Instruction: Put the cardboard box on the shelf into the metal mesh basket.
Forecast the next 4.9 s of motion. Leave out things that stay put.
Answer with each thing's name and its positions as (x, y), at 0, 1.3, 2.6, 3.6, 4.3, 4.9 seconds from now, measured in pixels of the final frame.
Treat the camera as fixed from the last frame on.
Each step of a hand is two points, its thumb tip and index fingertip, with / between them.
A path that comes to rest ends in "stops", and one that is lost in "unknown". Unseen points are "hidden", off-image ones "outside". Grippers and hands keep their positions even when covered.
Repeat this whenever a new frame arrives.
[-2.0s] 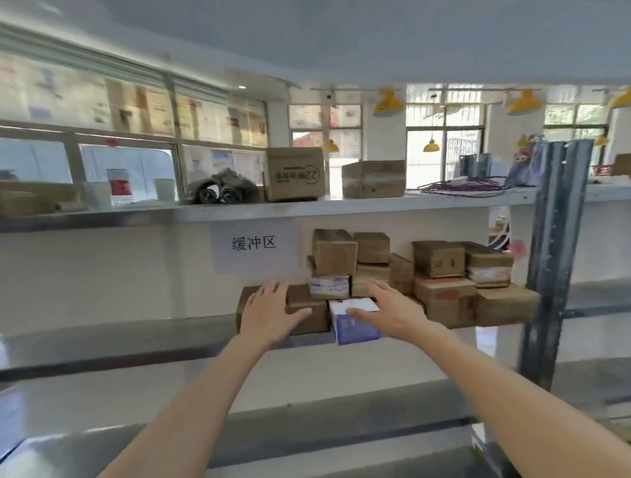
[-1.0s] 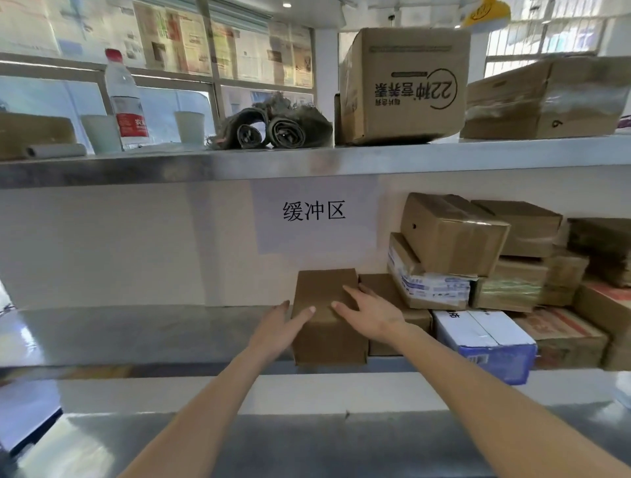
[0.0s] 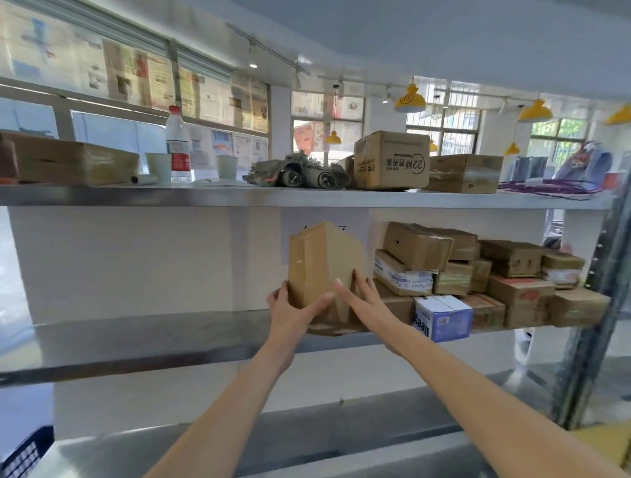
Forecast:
cardboard box with pink and white handwritten notes: (327, 276) (515, 294) outside outside outside outside
left hand: (332, 292)/(291, 278) (497, 320)/(450, 285) outside outside outside outside
right hand: (338, 279)/(357, 266) (536, 303)/(550, 286) outside outside outside outside

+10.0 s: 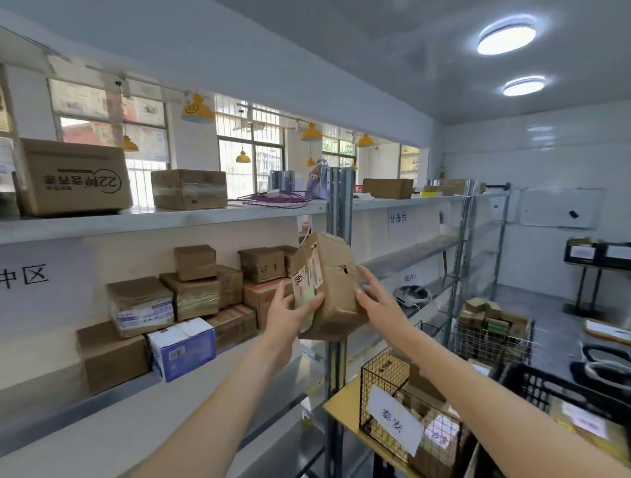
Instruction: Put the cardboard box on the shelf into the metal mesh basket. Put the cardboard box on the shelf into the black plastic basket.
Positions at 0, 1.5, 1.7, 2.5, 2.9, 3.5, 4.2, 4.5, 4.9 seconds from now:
taped cardboard box with green note and 986 label: (327, 286) (452, 329) (441, 351) (458, 388) (457, 386) (458, 395) stops
left hand: (324, 296)/(294, 277) (442, 329)/(437, 318) (437, 351)/(431, 342) (451, 393)/(450, 387) (452, 391)/(449, 385) (415, 320)/(406, 311) (272, 276)/(250, 264) (170, 292)/(139, 278) (88, 296)/(62, 284)
right hand: (355, 291)/(355, 268) (474, 320)/(479, 315) (468, 344)/(477, 340) (467, 377)/(478, 367) (465, 377)/(477, 367) (436, 329)/(443, 318) (295, 277)/(292, 259) (205, 288)/(200, 269) (132, 292)/(141, 275)

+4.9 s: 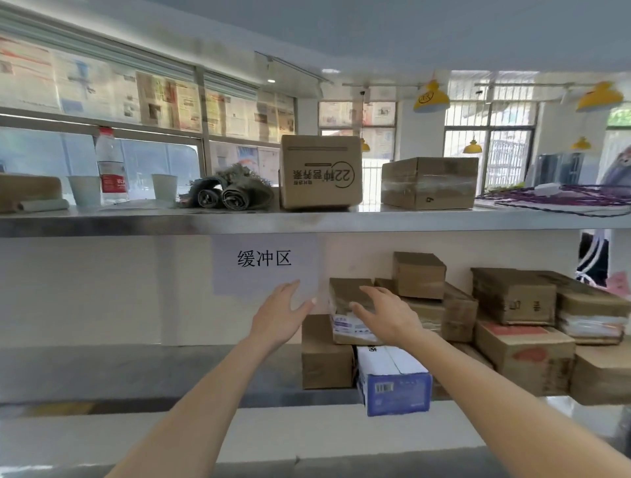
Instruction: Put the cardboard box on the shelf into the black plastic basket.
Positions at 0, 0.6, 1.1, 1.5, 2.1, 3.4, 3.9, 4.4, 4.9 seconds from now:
cardboard box with blue-white tape and pink note: (350, 310) (355, 310) (350, 305) (304, 293) (234, 302) (451, 378) outside hidden hidden
left hand: (314, 297)/(297, 277) (335, 290)/(323, 295) (332, 289)/(338, 298) (298, 297)/(290, 297) (206, 302)/(209, 290) (413, 358)/(408, 326) outside unknown
right hand: (351, 302)/(362, 282) (347, 291)/(359, 281) (344, 290)/(357, 281) (297, 289)/(318, 277) (239, 300)/(247, 288) (485, 386)/(503, 352) unknown

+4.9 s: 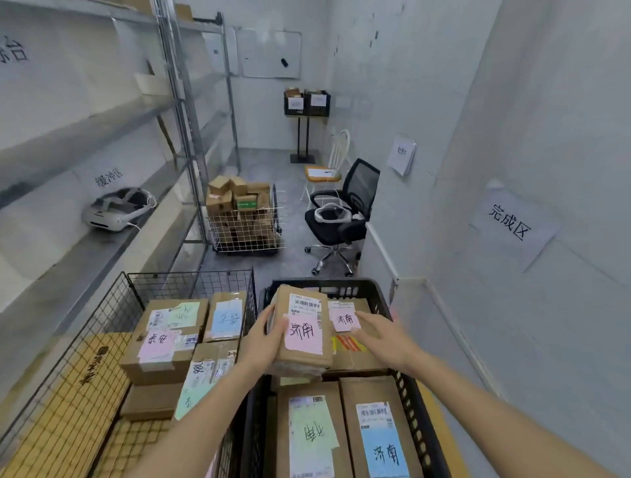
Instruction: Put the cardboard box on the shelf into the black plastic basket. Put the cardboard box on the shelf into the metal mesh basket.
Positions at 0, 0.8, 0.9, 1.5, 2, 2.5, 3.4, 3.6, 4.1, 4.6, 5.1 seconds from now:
cardboard box with blue-white tape and pink note: (301, 330) (296, 335) (296, 335) (292, 342) stops
left hand: (286, 315)/(275, 302) (286, 329)/(273, 312) (290, 333)/(276, 314) (296, 364)/(285, 337) (295, 332)/(279, 306) (63, 348)/outside unknown
right hand: (351, 327)/(353, 309) (311, 339)/(317, 307) (311, 340)/(316, 306) (314, 352)/(311, 321) (313, 331)/(309, 302) (132, 337)/(128, 261) unknown

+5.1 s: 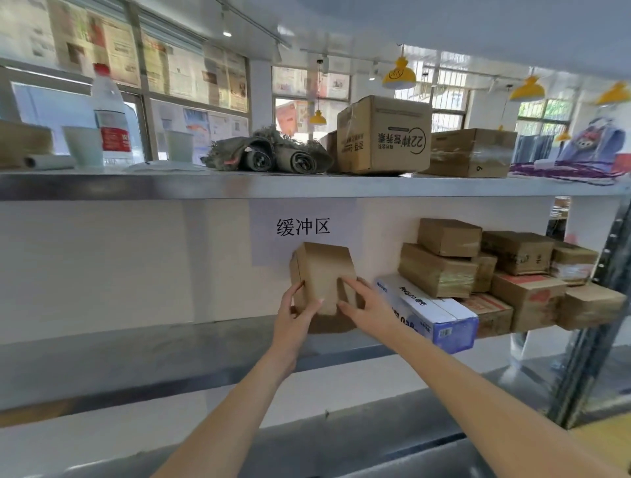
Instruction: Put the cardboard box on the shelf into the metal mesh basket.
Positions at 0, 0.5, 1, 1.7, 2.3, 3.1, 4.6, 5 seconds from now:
cardboard box with square green note: (324, 287) (299, 295) (367, 300) outside outside outside outside outside
left hand: (324, 298)/(303, 281) (260, 295)/(278, 290) (368, 309)/(327, 287) outside/(586, 316) outside outside outside outside
right hand: (337, 301)/(342, 276) (309, 304)/(325, 282) (413, 313)/(403, 284) outside outside outside outside outside

